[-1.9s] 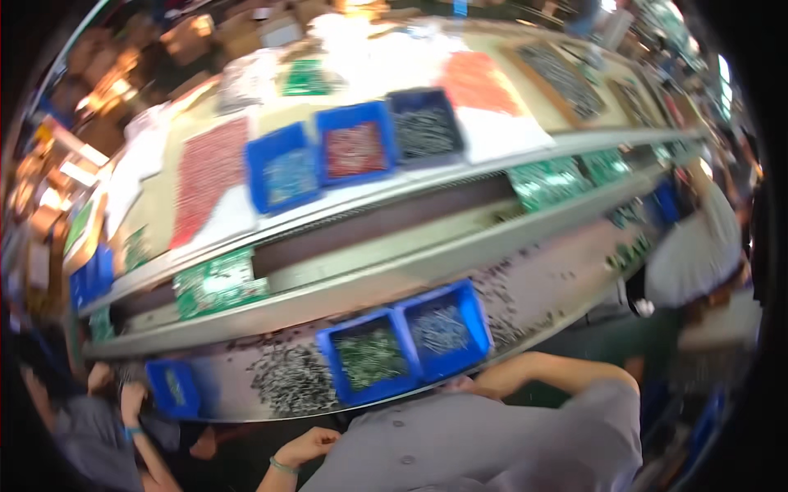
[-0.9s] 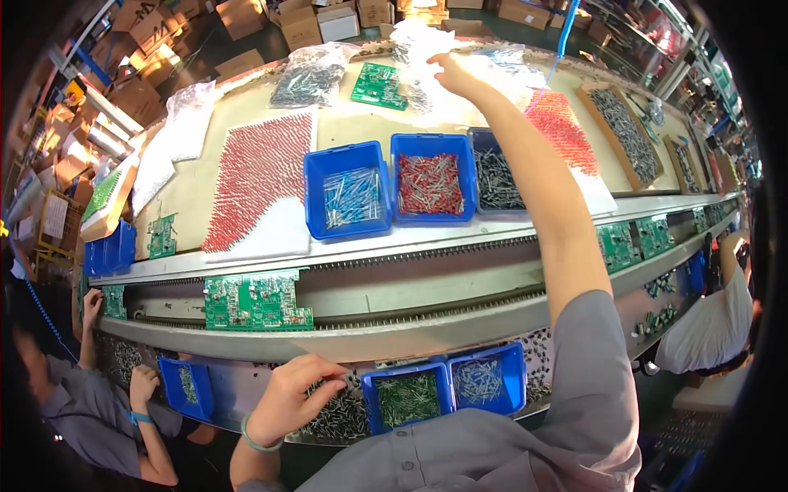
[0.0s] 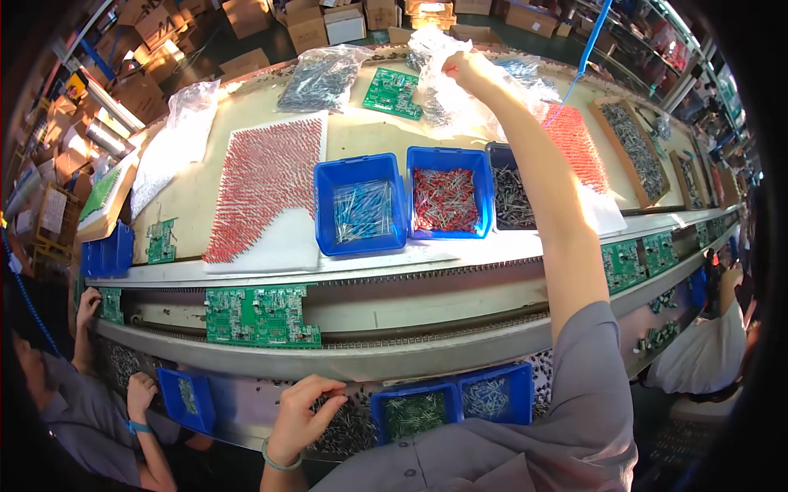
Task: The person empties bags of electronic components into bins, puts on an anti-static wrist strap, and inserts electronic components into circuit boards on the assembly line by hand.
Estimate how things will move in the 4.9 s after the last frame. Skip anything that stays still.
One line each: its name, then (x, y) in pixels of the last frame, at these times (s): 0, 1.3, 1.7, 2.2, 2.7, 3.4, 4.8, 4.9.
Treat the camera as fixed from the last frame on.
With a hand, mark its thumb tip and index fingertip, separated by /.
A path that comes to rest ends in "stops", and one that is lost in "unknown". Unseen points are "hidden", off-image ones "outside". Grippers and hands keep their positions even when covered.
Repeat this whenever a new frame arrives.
clear plastic bag of grey resistors: (443, 81) (425, 445) (448, 468) (436, 481) (500, 438) (500, 426) (509, 418) (511, 416)
left hand: (343, 398)/(341, 387) (443, 482)/(428, 407) outside/(458, 442) outside/(459, 457) (513, 453)/(518, 418) (486, 400)/(517, 401) (420, 433)/(442, 401) (454, 439)/(448, 397)
right hand: (450, 75)/(446, 73) (460, 487)/outside (479, 453)/(458, 441) (509, 424)/(514, 415) (517, 487)/(521, 445) (532, 433)/(527, 421) (541, 405)/(540, 402) (544, 402)/(543, 397)

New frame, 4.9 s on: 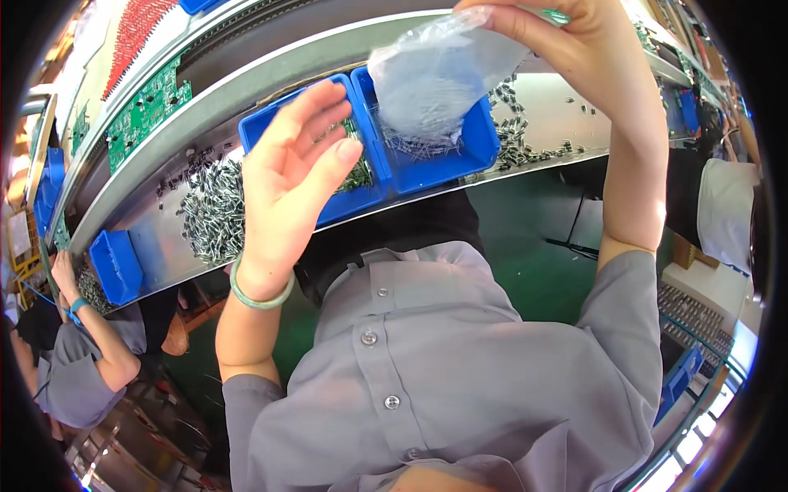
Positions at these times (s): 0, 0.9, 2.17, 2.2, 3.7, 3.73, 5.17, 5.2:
clear plastic bag of grey resistors: (437, 76) (438, 43) (292, 59) (285, 60) outside outside hidden hidden
left hand: (348, 138)/(334, 85) (423, 22)/(425, 7) (196, 59)/(230, 40) (196, 58)/(231, 40) (215, 149)/(224, 125) (219, 151)/(227, 125) (185, 168)/(188, 145) (188, 160)/(192, 137)
right hand: (479, 24)/(471, 14) (542, 22)/(530, 0) (450, 141)/(442, 124) (449, 140)/(441, 124) outside outside unknown

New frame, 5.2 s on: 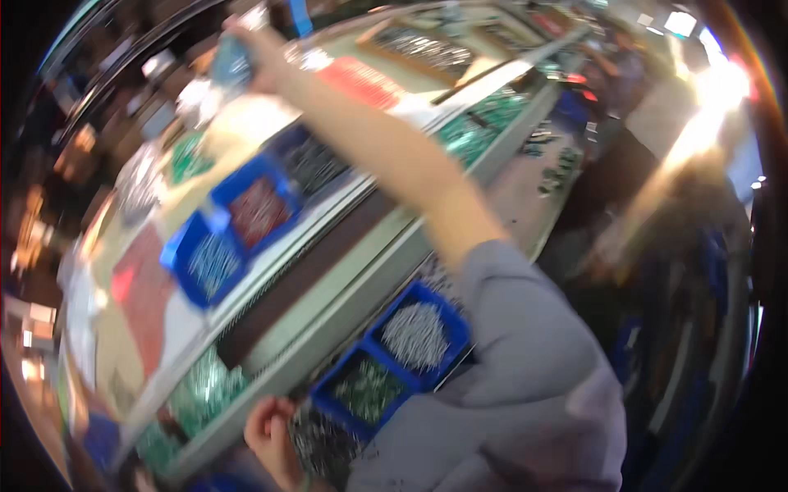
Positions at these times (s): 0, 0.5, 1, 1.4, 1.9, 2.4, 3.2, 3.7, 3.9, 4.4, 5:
clear plastic bag of blue components: (234, 57) (416, 406) (424, 415) (415, 400) (381, 399) (375, 397) (360, 389) (368, 387) (371, 383) (414, 398) (409, 382)
left hand: (280, 415)/(271, 398) (357, 420)/(344, 368) (417, 419)/(372, 378) (406, 419)/(383, 383) (381, 411)/(351, 380) (339, 408)/(345, 383) (341, 400)/(350, 375) (312, 399)/(344, 366) (334, 405)/(356, 358) (402, 409)/(400, 363) (418, 394)/(396, 360)
right hand: (223, 33)/(214, 52) (369, 339)/(345, 366) (428, 382)/(374, 351) (400, 379)/(401, 372) (405, 401)/(399, 384) (417, 419)/(414, 403) (413, 411)/(409, 396) (414, 400)/(418, 363) (384, 356)/(384, 337) (384, 364)/(374, 357) (374, 348)/(371, 342)

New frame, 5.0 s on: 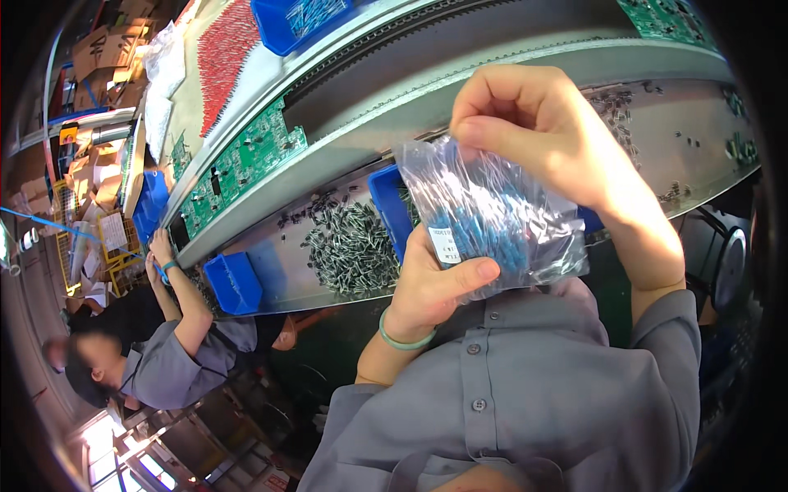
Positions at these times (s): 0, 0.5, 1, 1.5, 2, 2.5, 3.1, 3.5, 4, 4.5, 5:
clear plastic bag of blue components: (490, 221) (459, 191) (361, 182) (370, 157) (334, 184) (327, 202) (320, 174) (352, 171) (353, 174) (362, 176) (391, 150)
left hand: (492, 257)/(489, 193) (419, 233)/(459, 164) (354, 234)/(369, 143) (359, 227)/(378, 155) (266, 240)/(305, 141) (261, 238)/(261, 164) (309, 196)/(256, 171) (307, 209)/(282, 164) (320, 200)/(306, 167) (371, 191)/(349, 180) (392, 204)/(383, 139)
right hand: (464, 145)/(465, 134) (454, 151)/(430, 117) (510, 154)/(441, 114) (433, 165)/(432, 154) (424, 186)/(414, 153) (417, 194)/(410, 171) (428, 150)/(421, 141) (431, 161)/(432, 144) (431, 165)/(434, 149) (423, 170)/(428, 150) (474, 156)/(467, 148)

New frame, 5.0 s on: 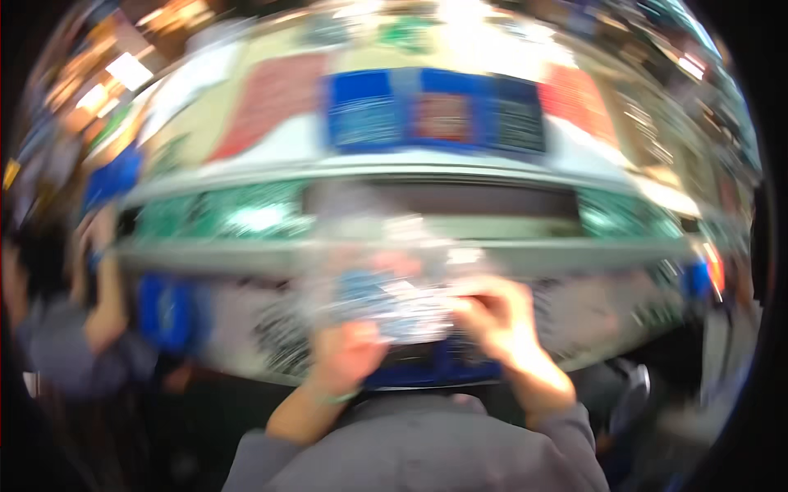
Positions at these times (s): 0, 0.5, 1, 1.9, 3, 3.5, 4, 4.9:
clear plastic bag of blue components: (384, 280) (347, 251) (312, 78) (349, 101) (331, 114) (355, 100) (376, 102) (363, 88)
left hand: (371, 321)/(377, 268) (354, 309)/(352, 237) (291, 88)/(309, 71) (339, 66)/(337, 66) (320, 100)/(336, 67) (331, 110)/(366, 75) (347, 98)/(366, 76) (352, 85)/(360, 66)
right hand: (445, 306)/(439, 298) (442, 321)/(433, 284) (441, 338)/(431, 316) (447, 352)/(436, 331) (396, 324)/(387, 309) (398, 316)/(391, 305) (429, 297)/(434, 282) (370, 131)/(378, 130)

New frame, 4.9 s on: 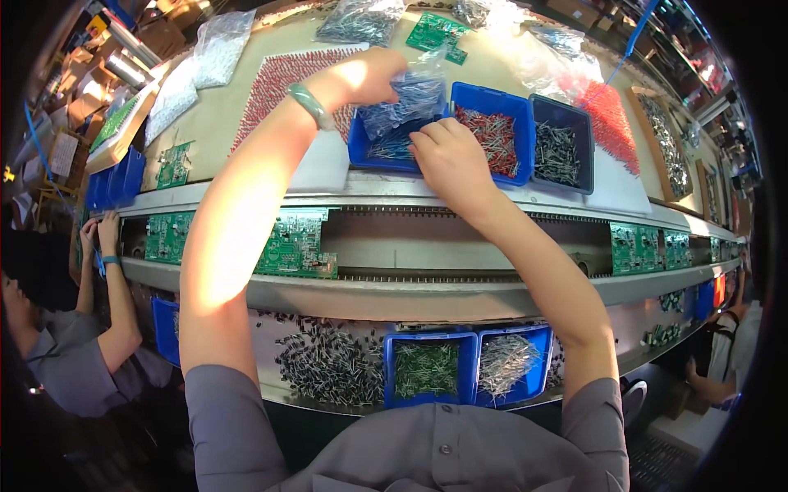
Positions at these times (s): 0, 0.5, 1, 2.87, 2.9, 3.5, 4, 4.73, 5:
clear plastic bag of blue components: (404, 101) (394, 102) (400, 113) (387, 94) (389, 96) (385, 101) (397, 103) (404, 102) (387, 102)
left hand: (392, 97)/(401, 74) (384, 70)/(391, 69) (395, 78)/(408, 78) (398, 178)/(394, 129) (398, 178)/(394, 129) (399, 172)/(401, 128) (404, 175)/(405, 130) (405, 181)/(401, 137) (407, 174)/(403, 129)
right hand: (412, 155)/(420, 153) (416, 127)/(419, 128) (408, 144)/(415, 144) (409, 117)/(411, 114) (410, 117)/(411, 114) (410, 121)/(414, 117) (409, 135)/(419, 125) (412, 140)/(422, 132) (408, 134)/(418, 126)

